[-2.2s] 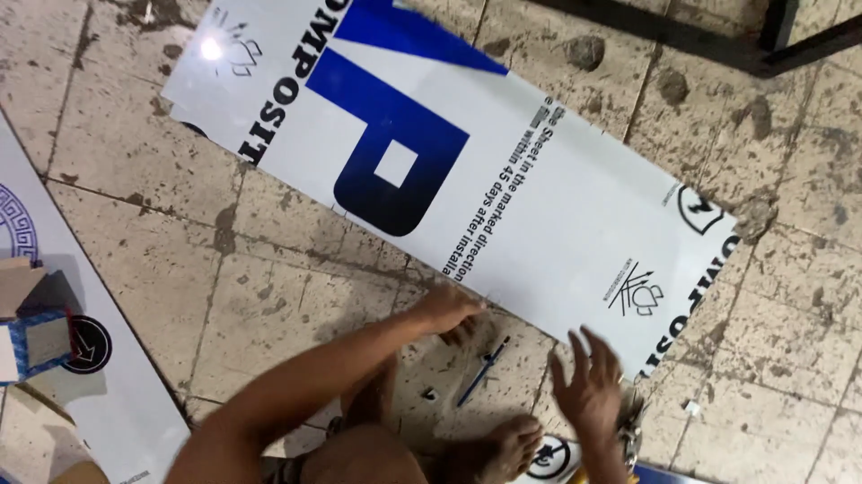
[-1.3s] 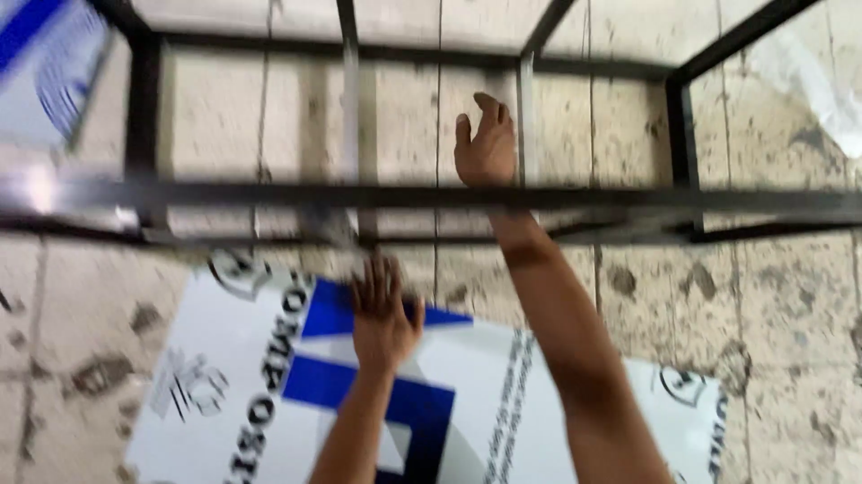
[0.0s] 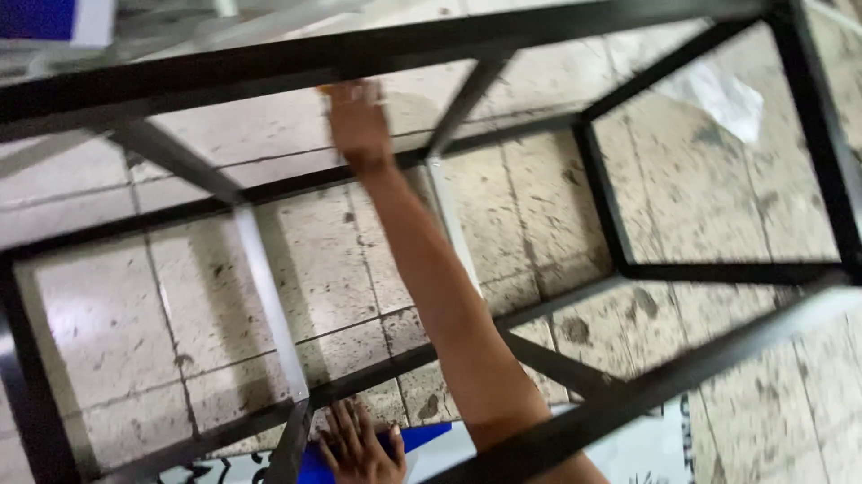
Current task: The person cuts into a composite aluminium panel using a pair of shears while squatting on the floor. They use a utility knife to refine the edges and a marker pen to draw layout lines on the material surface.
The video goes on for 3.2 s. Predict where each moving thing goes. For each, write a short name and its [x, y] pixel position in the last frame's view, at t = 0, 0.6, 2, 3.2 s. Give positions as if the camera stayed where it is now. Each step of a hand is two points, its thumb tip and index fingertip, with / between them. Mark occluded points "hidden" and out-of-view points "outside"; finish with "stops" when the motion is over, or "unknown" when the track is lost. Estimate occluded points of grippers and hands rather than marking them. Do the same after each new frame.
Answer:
white composite panel with blue lettering: [465, 454] [465, 454] outside outside
orange utility knife: [337, 90] outside outside outside
left hand: [396, 427]/[356, 400] [399, 440]/[368, 417] outside outside
right hand: [338, 117]/[331, 94] outside/[492, 481] outside outside

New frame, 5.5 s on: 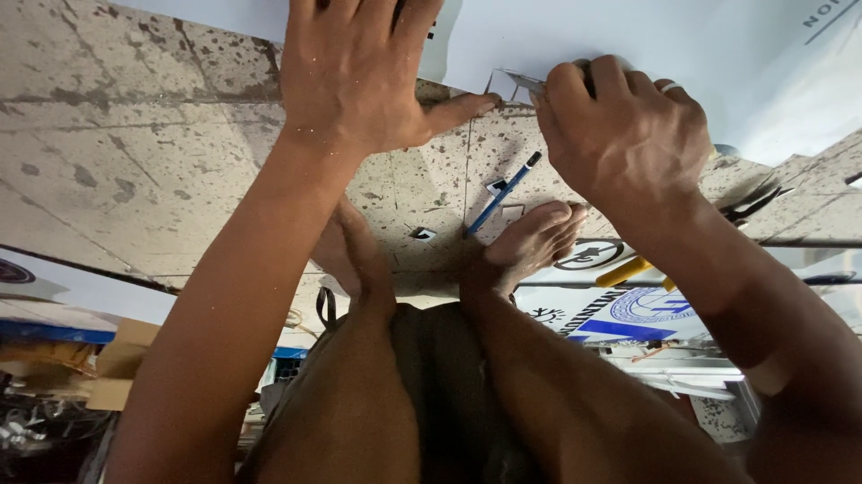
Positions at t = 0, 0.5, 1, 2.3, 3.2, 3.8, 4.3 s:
right hand: [547, 70]/[571, 98] [560, 65]/[581, 105] [565, 70]/[584, 110] [522, 79]/[559, 98] [554, 66]/[573, 93] [558, 65]/[578, 99] [552, 71]/[581, 105]

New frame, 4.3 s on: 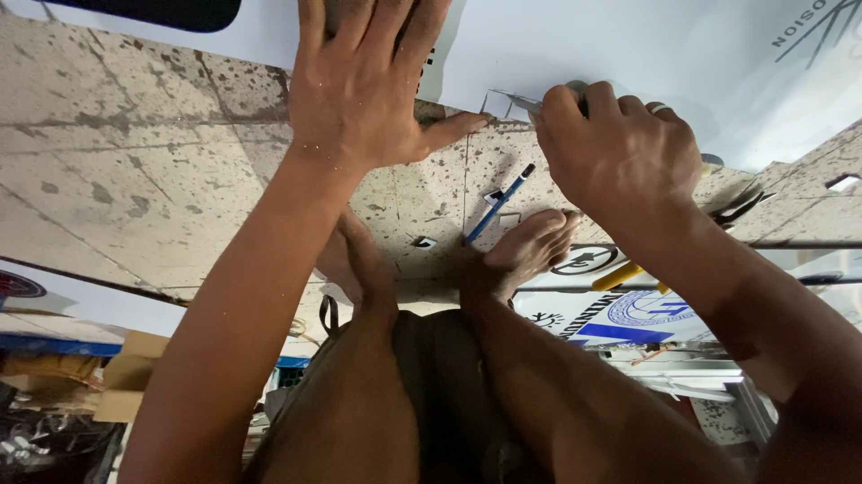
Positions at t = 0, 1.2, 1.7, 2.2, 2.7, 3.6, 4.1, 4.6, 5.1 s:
white composite panel with blue lettering: [498, 43] [511, 41] [517, 43] [514, 28] [527, 79] [600, 84] [699, 80] [727, 61] [650, 16]
orange utility knife: [533, 108] [546, 112] [660, 131] [732, 238] [744, 297] stops
left hand: [489, 110]/outside [498, 114]/outside [492, 118]/outside [282, 133]/[286, 105] [282, 105]/[289, 55] [327, 158]/[297, 89] [329, 183]/[266, 69] [385, 172]/[361, 117] [384, 135]/[358, 34]
right hand: [546, 92]/[574, 122] [548, 100]/[580, 124] [647, 130]/[654, 152] [666, 195]/[723, 193] [543, 206]/[597, 149] [675, 265]/[662, 208] [787, 337]/[757, 246] [823, 293]/[837, 222] outside

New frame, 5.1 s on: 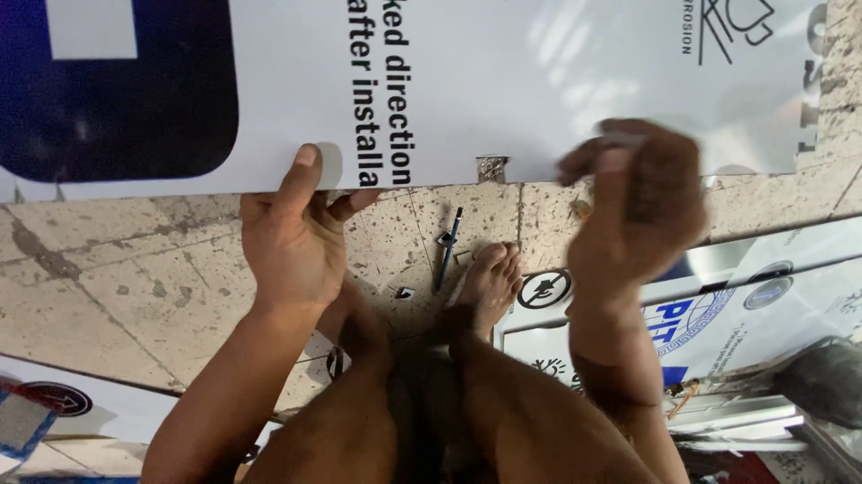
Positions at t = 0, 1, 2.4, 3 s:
white composite panel with blue lettering: [418, 87] [455, 106] [414, 112] [409, 78]
orange utility knife: [582, 210] [582, 210] [580, 261] [576, 240]
left hand: [311, 156]/[298, 123] [379, 174]/[386, 155] [306, 199]/[250, 139] [315, 213]/[260, 151]
right hand: [623, 145]/[621, 135] [499, 208]/[531, 160] [574, 263]/[590, 244] [779, 208]/[768, 213]

